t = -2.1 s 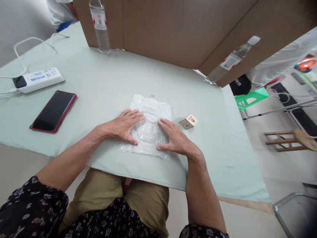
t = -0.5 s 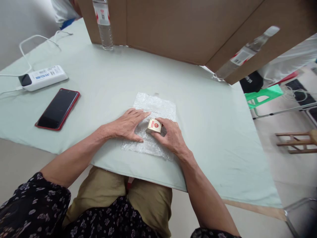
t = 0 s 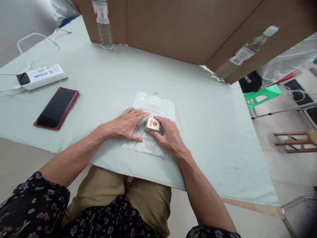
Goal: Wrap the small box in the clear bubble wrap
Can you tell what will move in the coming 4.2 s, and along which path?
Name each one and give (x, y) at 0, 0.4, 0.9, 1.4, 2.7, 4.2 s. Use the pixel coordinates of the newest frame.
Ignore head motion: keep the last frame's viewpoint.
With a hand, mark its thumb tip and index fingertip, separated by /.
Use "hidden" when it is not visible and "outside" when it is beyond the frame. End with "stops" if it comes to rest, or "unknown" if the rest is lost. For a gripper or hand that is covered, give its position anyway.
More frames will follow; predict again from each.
clear bubble wrap sheet: (150, 124) (150, 124) (150, 123) (153, 115) (154, 117) (155, 120)
left hand: (143, 141)/(150, 114) (143, 139)/(151, 115) (145, 128)/(149, 120) (150, 129)/(144, 129) (151, 126)/(143, 128) (152, 127)/(147, 127)
right hand: (152, 131)/(152, 118) (155, 131)/(159, 116) (152, 146)/(150, 149) (155, 125)/(155, 126) (156, 122)/(161, 128) (167, 125)/(168, 122)

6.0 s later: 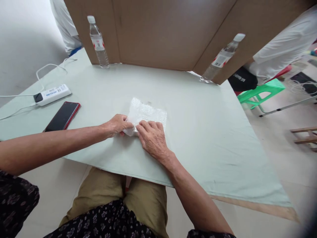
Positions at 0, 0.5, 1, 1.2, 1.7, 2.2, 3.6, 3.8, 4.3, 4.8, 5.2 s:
clear bubble wrap sheet: (146, 118) (148, 118) (146, 118) (145, 117) (149, 122) (147, 120) (145, 121) (146, 122) (145, 121) (144, 131) (142, 135)
left hand: (135, 127)/(130, 125) (134, 129)/(139, 128) (139, 129)/(143, 129) (139, 131)/(145, 127) (140, 132)/(146, 128) (142, 132)/(145, 129) (143, 131)/(149, 121) (143, 131)/(148, 124) (143, 131)/(147, 125) (141, 132)/(141, 119) (141, 134)/(139, 130)
right hand: (138, 132)/(136, 128) (143, 133)/(140, 131) (147, 131)/(143, 132) (149, 128)/(146, 128) (160, 128)/(167, 124) (150, 126)/(158, 114) (149, 121)/(146, 114) (151, 117)/(151, 113) (141, 111)/(145, 111) (141, 130)/(139, 130) (141, 142)/(138, 129)

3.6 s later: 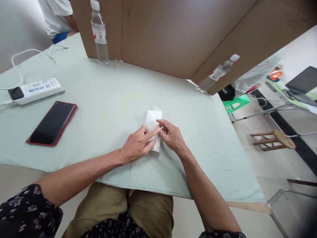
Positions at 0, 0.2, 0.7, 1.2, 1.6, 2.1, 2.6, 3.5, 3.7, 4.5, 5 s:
clear bubble wrap sheet: (154, 130) (154, 130) (154, 130) (155, 142) (153, 146) (155, 145) (153, 143) (152, 142) (151, 144) (152, 142) (151, 141)
left hand: (152, 141)/(159, 130) (152, 141)/(157, 133) (152, 140)/(156, 133) (150, 141)/(151, 128) (150, 143)/(149, 139) (146, 147)/(154, 138) (151, 141)/(147, 141) (151, 139)/(152, 138) (151, 134)/(150, 139) (150, 147)/(155, 137) (150, 146)/(154, 130)
right hand: (158, 130)/(154, 122) (160, 125)/(159, 120) (152, 119)/(153, 119) (154, 141)/(151, 141) (153, 153)/(150, 141) (157, 144)/(152, 139) (154, 137)/(153, 131) (148, 151)/(152, 131) (147, 151)/(150, 132) (148, 148)/(160, 124) (149, 146)/(159, 124)

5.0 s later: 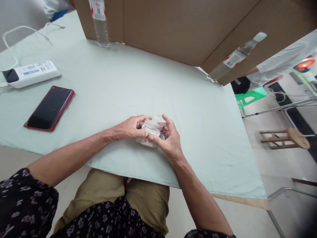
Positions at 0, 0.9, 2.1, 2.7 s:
clear bubble wrap sheet: (151, 132) (150, 138) (145, 134) (144, 132)
left hand: (149, 136)/(154, 120) (151, 140)/(156, 132) (147, 125)/(148, 127) (147, 131)/(151, 120)
right hand: (148, 137)/(161, 114) (156, 125)/(157, 119) (148, 138)/(142, 136) (152, 136)/(148, 127)

